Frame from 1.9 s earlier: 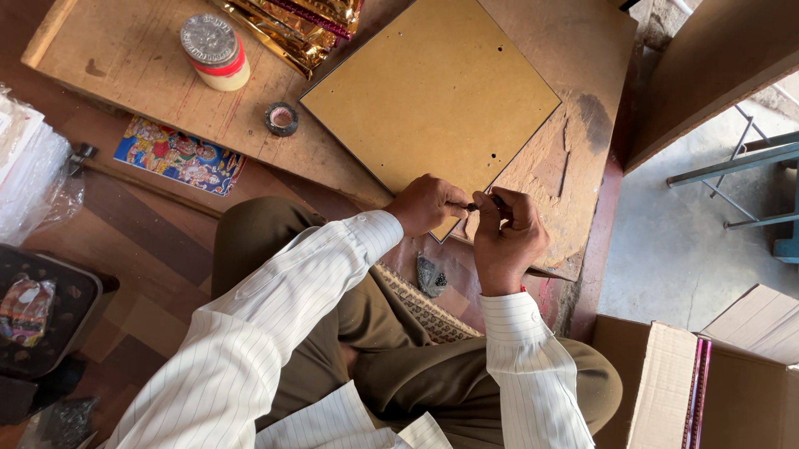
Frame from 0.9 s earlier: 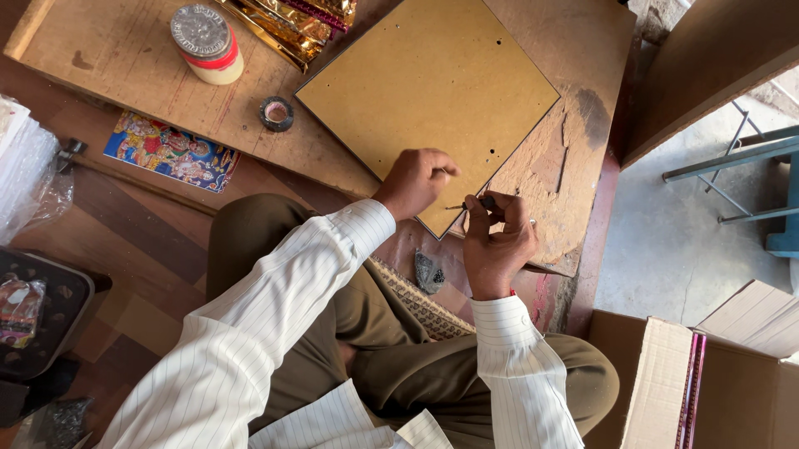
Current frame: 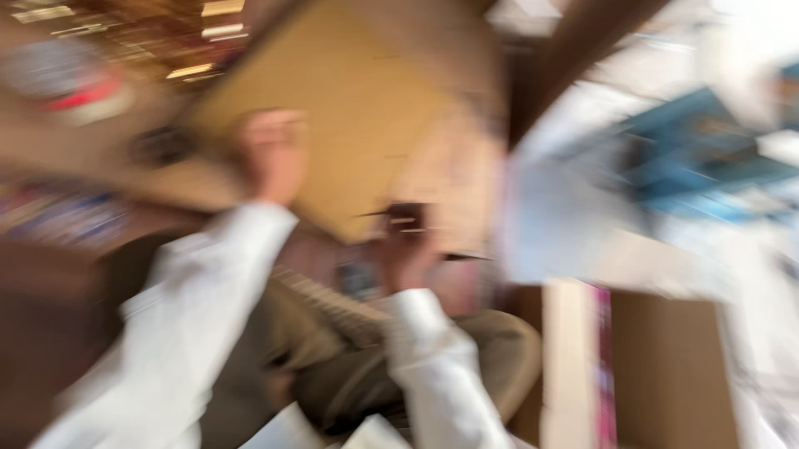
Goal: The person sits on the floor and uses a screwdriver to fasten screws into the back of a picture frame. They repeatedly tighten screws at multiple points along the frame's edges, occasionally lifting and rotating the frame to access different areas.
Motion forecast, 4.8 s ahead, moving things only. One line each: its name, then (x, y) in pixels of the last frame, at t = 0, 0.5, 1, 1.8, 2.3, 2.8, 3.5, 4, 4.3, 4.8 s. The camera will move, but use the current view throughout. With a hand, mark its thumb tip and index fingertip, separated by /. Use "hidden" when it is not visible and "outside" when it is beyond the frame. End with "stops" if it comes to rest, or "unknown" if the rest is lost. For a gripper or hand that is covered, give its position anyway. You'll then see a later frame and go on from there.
picture frame with tan backing board: (325, 118) (316, 111) (348, 119) (367, 120) stops
black-handled screwdriver: (395, 215) (431, 217) (420, 227) (406, 304) (400, 290) (392, 273) (388, 287) (360, 316) (357, 322) (387, 305)
small metal screw: hidden hidden hidden hidden hidden hidden (360, 253) (347, 238) (346, 242) hidden
left hand: (290, 108)/(293, 102) (271, 100)/(227, 55) (287, 149)/(249, 109) (337, 222)/(346, 212) (358, 219)/(359, 215) (376, 249)/(380, 251) (353, 244)/(353, 244) (339, 235)/(343, 235) (335, 237)/(342, 240) (348, 230)/(350, 230)
right hand: (414, 207)/(404, 212) (417, 199)/(416, 203) (414, 219)/(407, 205) (357, 291)/(365, 290) (366, 285)/(364, 282) (381, 262)/(383, 253) (371, 273)/(376, 262) (335, 309)/(337, 301) (331, 316)/(333, 305) (394, 286)/(392, 262)

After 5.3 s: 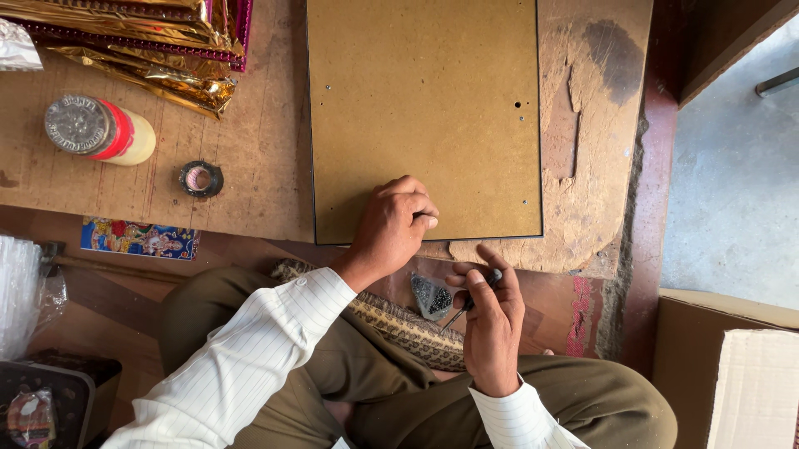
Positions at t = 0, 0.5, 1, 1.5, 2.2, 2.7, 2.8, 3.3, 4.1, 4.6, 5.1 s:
black-handled screwdriver: (474, 294) (522, 248) (496, 210) (498, 198) (494, 203) (494, 201) (494, 204) (495, 194) (505, 187) stops
left hand: (433, 218)/(431, 219) (441, 205)/(440, 204) (444, 202)/(446, 205) (451, 200)/(451, 204) (455, 201)/(456, 206) (454, 201)/(455, 206) (452, 201)/(456, 206) (463, 207)/(465, 206) (476, 204)/(474, 199) stops
right hand: (480, 273)/(483, 245) (525, 238)/(538, 215) (492, 201)/(503, 172) (491, 197)/(513, 156) (495, 205)/(511, 163) (492, 203)/(504, 168) (487, 204)/(502, 175) (486, 194)/(521, 146) (491, 181)/(513, 155) (500, 172)/(514, 161) (492, 173)/(509, 174)

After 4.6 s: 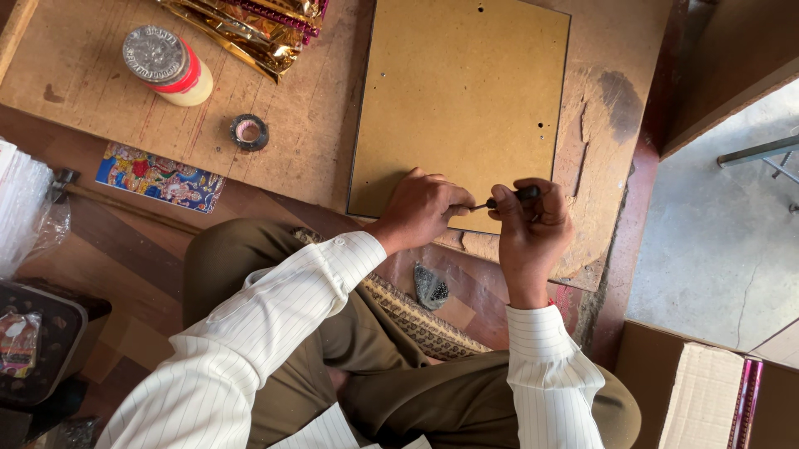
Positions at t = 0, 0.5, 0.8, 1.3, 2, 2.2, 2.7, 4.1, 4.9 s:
right hand: (505, 185)/(518, 178) (498, 185)/(512, 189) (502, 196)/(513, 184) (497, 195)/(517, 179) (501, 184)/(521, 195) (490, 186)/(514, 186) (502, 188)/(503, 170) (492, 187)/(512, 193) (493, 190)/(510, 184)

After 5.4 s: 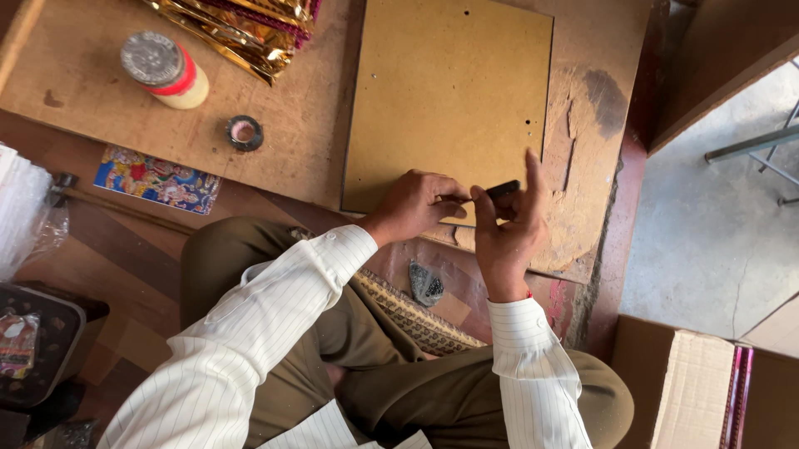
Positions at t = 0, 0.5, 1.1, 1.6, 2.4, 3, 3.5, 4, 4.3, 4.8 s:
black-handled screwdriver: (488, 193) (485, 194) (490, 197) (495, 201) (496, 202) (461, 197) (438, 185) stops
left hand: (463, 209)/(465, 197) (463, 208)/(464, 199) (460, 197)/(462, 186) (440, 207)/(433, 206) (441, 205)/(435, 206) (418, 201)/(414, 198) (413, 196)/(414, 191) (415, 198)/(413, 195) (411, 195)/(413, 194) (409, 194)/(415, 188)
right hand: (479, 189)/(516, 161) (482, 189)/(494, 187) (497, 192)/(511, 165) (502, 198)/(515, 173) (501, 200)/(512, 180) (457, 192)/(469, 193) (434, 183)/(455, 157) (445, 179)/(449, 178) (441, 178)/(453, 183) (439, 171)/(450, 181)

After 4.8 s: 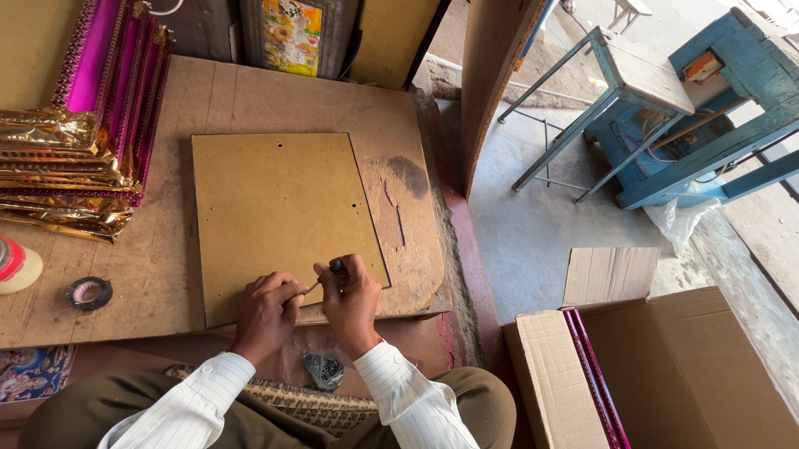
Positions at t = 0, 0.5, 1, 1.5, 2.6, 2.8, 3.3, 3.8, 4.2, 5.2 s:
picture frame with tan backing board: (285, 221) (285, 221) (288, 215) (301, 228) (282, 233) (283, 234) (280, 236) (278, 238) (252, 227) (284, 225)
black-handled screwdriver: (327, 273) (344, 323) (350, 296) (396, 300) (397, 283) (395, 285) (425, 271) (408, 255) (350, 242) (327, 264)
left hand: (302, 296)/(306, 288) (294, 297)/(304, 283) (219, 266)/(191, 253) (283, 319)/(277, 318) (345, 318)/(354, 331) (345, 318)/(354, 332) (346, 318)/(349, 327) (287, 313)/(285, 317) (211, 300)/(170, 272) (309, 292)/(311, 283)
right hand: (320, 265)/(333, 271) (359, 274)/(355, 280) (337, 289)/(341, 288) (381, 283)/(385, 278) (387, 279)/(401, 257) (387, 284)/(395, 264) (413, 271)/(414, 264) (396, 256)/(399, 249) (338, 239)/(353, 214) (318, 259)/(329, 242)

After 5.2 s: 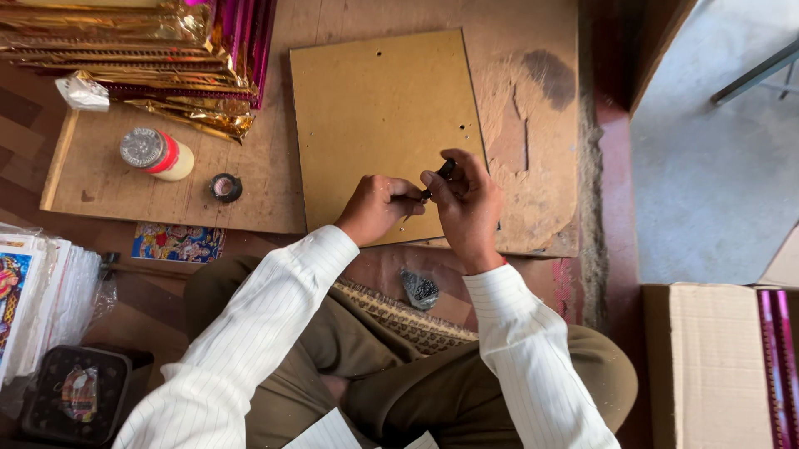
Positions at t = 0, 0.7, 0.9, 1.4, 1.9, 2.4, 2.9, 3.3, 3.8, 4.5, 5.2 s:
black-handled screwdriver: (436, 182) (451, 215) (450, 217) (443, 208) (437, 202) (437, 199) (437, 196) (439, 201) (472, 194) (507, 253) (488, 375)
left hand: (417, 209)/(420, 200) (434, 230)/(434, 221) (435, 229)/(435, 220) (431, 229)/(428, 224) (435, 226)/(416, 220) (430, 221)/(430, 218) (437, 224)/(412, 213) (432, 221)/(419, 218) (410, 226)/(416, 220) (364, 186)/(359, 184) (339, 188)/(339, 185)
right hand: (427, 176)/(441, 158) (451, 211)/(460, 196) (447, 213)/(457, 197) (435, 213)/(441, 181) (428, 210)/(436, 178) (425, 205)/(432, 172) (426, 205)/(431, 170) (424, 206)/(434, 169) (473, 192)/(497, 147) (485, 246)/(488, 227) (403, 352)/(442, 282)

